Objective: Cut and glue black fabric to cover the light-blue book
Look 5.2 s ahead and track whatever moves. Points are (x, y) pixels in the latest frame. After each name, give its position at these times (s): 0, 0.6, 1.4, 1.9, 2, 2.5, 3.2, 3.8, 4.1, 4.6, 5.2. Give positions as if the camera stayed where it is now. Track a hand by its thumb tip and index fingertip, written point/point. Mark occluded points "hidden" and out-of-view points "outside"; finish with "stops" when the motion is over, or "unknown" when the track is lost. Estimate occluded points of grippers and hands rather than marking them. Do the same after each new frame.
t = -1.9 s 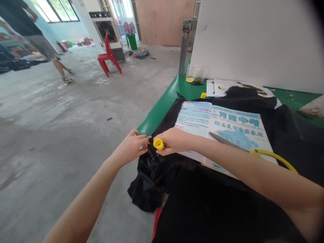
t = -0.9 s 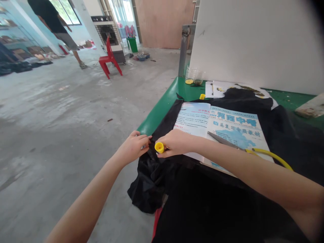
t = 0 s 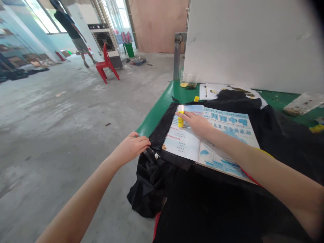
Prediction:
yellow glue stick: (181, 117) (178, 120) (174, 126) (170, 125) (163, 120) (142, 132) (145, 132) (144, 135) (156, 121) (179, 111) (185, 121)
left hand: (147, 145)/(150, 146) (155, 138)/(156, 138) (151, 139)/(150, 134) (140, 146)/(143, 148) (140, 147)/(147, 152) (145, 145)/(149, 152) (144, 146)/(149, 154) (145, 146)/(149, 154) (145, 144)/(149, 152) (144, 143)/(153, 146) (158, 152)/(158, 138)
right hand: (192, 121)/(178, 113) (180, 129)/(172, 124) (166, 152)/(160, 145) (169, 124)/(165, 125) (160, 126)/(157, 121) (142, 138)/(146, 136) (145, 137)/(148, 135) (143, 139)/(147, 137) (153, 123)/(156, 123) (183, 115)/(172, 113) (185, 121)/(181, 122)

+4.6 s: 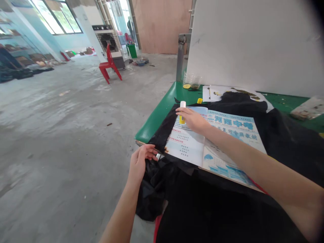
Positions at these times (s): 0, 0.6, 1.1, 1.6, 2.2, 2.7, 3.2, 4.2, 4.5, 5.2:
yellow glue stick: (182, 113) (188, 123) (174, 124) (174, 124) (174, 124) (174, 124) (169, 122) (157, 117) (147, 132) (152, 127)
left hand: (146, 146)/(155, 149) (160, 155)/(160, 141) (162, 152)/(155, 137) (150, 142)/(148, 140) (152, 139)/(149, 139) (161, 156)/(161, 141) (161, 156)/(162, 142) (165, 158)/(163, 143) stops
right hand: (186, 118)/(175, 116) (188, 124)/(184, 125) (163, 157)/(167, 140) (165, 148)/(165, 149) (166, 145)/(167, 145) (166, 146)/(167, 146) unknown

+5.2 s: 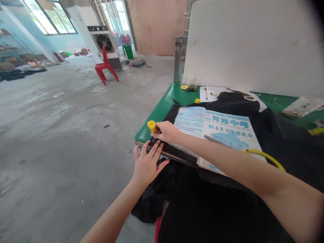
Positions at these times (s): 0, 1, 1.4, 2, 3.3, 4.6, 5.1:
yellow glue stick: (152, 128) (153, 132) (161, 119) (264, 123) (304, 175) outside outside
scissors with red and yellow handles: (244, 151) (244, 151) (244, 151) (244, 151) (244, 151) outside outside
black fabric: (196, 175) (195, 177) (196, 176) (202, 175) (236, 184) stops
left hand: (167, 160)/(164, 145) (168, 161)/(164, 145) (167, 163)/(165, 145) (172, 156)/(168, 137) (251, 180)/(255, 169) unknown
right hand: (151, 134)/(154, 132) (153, 136)/(156, 134) (157, 126)/(160, 126) (268, 123)/(254, 123) (298, 178)/(295, 172) outside outside

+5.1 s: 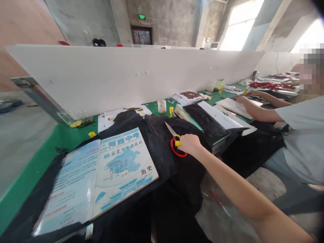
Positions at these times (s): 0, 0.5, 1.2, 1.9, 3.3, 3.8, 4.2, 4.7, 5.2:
yellow glue stick: (178, 142) (172, 142) (158, 159) (163, 129) (163, 134) stops
light-blue book: (101, 177) (101, 177) (101, 177) (101, 177) (98, 168) (104, 170) (103, 170) (102, 170) (97, 168)
right hand: (179, 147)/(183, 144) (175, 143)/(170, 140) (159, 160)/(153, 155) (164, 133)/(163, 127) (138, 149)/(134, 150) (137, 151)/(138, 146) (134, 153)/(136, 147) (132, 160)/(132, 156) (126, 141)/(118, 154)

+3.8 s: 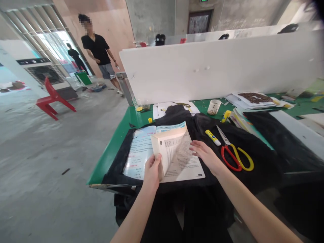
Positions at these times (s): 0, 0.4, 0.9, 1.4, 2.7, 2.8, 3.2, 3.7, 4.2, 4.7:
scissors with red and yellow handles: (231, 150) (231, 150) (231, 150) (231, 150) (231, 150) (231, 150) (226, 147) (219, 113) (170, 114) (170, 114)
black fabric: (175, 188) (175, 188) (175, 188) (175, 188) (173, 192) (172, 192) (174, 192) (174, 193) (208, 164) (209, 163)
left hand: (161, 155)/(163, 151) (163, 155)/(164, 153) (164, 155)/(165, 155) (180, 171)/(182, 158) (147, 127)/(149, 124) (147, 127)/(149, 124) (150, 124)/(150, 122) stops
right hand: (194, 148)/(192, 143) (193, 150)/(191, 143) (188, 154)/(185, 150) (186, 136)/(176, 145) (213, 140)/(212, 139) (225, 146)/(229, 147) (226, 152)/(236, 154) (214, 122)/(218, 118) (173, 118)/(174, 110) (174, 118)/(175, 109)

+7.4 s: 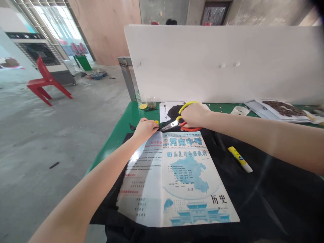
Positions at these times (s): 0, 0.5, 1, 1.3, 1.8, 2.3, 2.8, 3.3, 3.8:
scissors with red and yellow handles: (178, 122) (196, 122) (202, 128) (192, 136) (182, 135) (177, 133) stops
right hand: (184, 125)/(189, 122) (194, 126)/(203, 126) (196, 133)/(203, 131) (188, 141)/(195, 138) (179, 137)/(185, 135) (176, 135)/(181, 134) stops

